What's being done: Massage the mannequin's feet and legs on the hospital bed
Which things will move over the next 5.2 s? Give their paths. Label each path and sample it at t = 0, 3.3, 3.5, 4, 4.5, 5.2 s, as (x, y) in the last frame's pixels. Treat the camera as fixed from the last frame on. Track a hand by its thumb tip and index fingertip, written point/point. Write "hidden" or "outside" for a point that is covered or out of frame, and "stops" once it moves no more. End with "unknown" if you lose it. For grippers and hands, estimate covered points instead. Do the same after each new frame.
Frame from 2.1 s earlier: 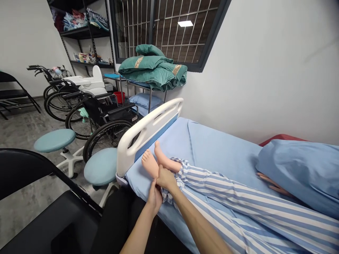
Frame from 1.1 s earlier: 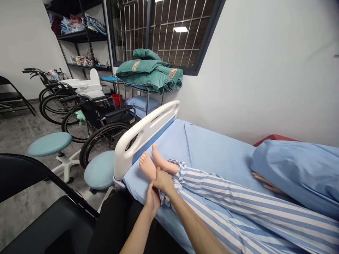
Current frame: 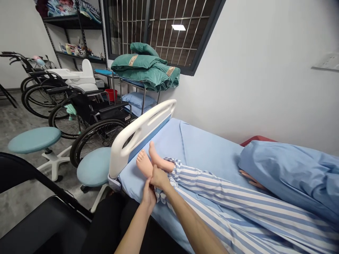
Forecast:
mannequin's left foot: (145, 164) hidden (146, 162) (145, 163) (154, 166) (154, 166)

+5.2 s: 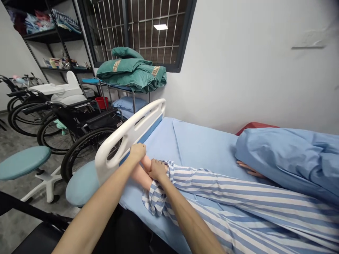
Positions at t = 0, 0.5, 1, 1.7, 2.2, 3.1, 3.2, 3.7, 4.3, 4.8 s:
mannequin's left foot: (140, 176) (140, 176) (140, 176) (140, 176) (140, 176) (140, 176) (140, 176) (140, 176) (140, 176) (133, 174)
right hand: (150, 171)/(152, 164) (150, 171)/(152, 164) (150, 172)/(152, 164) (149, 172)/(152, 164) (149, 172)/(152, 164) (149, 173)/(152, 164) (149, 173)/(152, 164) (149, 172)/(152, 164) (148, 172)/(152, 164) (137, 180)/(139, 168)

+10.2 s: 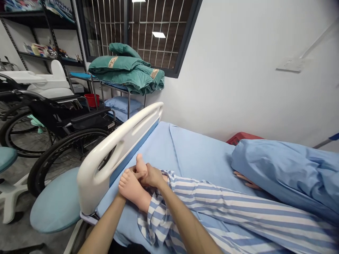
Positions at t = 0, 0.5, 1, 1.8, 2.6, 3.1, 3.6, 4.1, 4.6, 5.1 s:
left hand: (128, 174)/(128, 176) (129, 172)/(126, 174) (128, 173)/(126, 173) (127, 174)/(129, 172) (128, 172)/(130, 170) (134, 186)/(129, 177) (134, 188)/(132, 184) (134, 186)/(131, 179) (134, 188)/(133, 182) (133, 184)/(131, 176)
right hand: (141, 181)/(146, 170) (143, 182)/(147, 171) (142, 182)/(147, 169) (142, 182)/(146, 170) (141, 183)/(146, 171) (136, 208)/(140, 191) stops

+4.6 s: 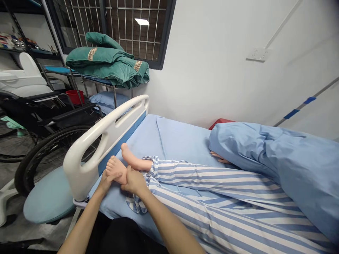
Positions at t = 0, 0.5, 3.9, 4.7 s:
right hand: (123, 189)/(127, 174) (123, 188)/(127, 173) (167, 199)/(167, 195) (166, 199)/(166, 194)

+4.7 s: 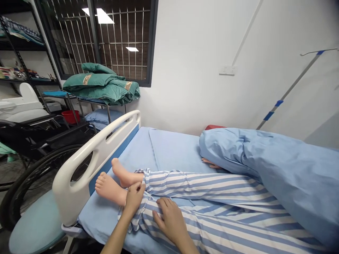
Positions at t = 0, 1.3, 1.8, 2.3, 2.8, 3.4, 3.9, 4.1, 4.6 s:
blue and white striped pajama pants: (207, 207) (209, 212) (200, 204) (202, 205) (202, 204) (199, 202) (195, 202) (195, 202) (198, 201)
left hand: (144, 185)/(143, 194) (140, 192)/(140, 194) (139, 192)/(140, 194) (135, 184)/(131, 173) (122, 172)/(122, 168) (124, 213)/(121, 210) (110, 212)/(107, 212) (113, 208)/(114, 201) (141, 162)/(143, 164)
right hand: (156, 211)/(157, 207) (155, 207)/(155, 203) (142, 173)/(140, 174) (140, 168)/(140, 167) (142, 168)/(141, 167) (131, 180)/(129, 171) (126, 170)/(123, 168) (127, 171)/(128, 165) (143, 164)/(142, 164)

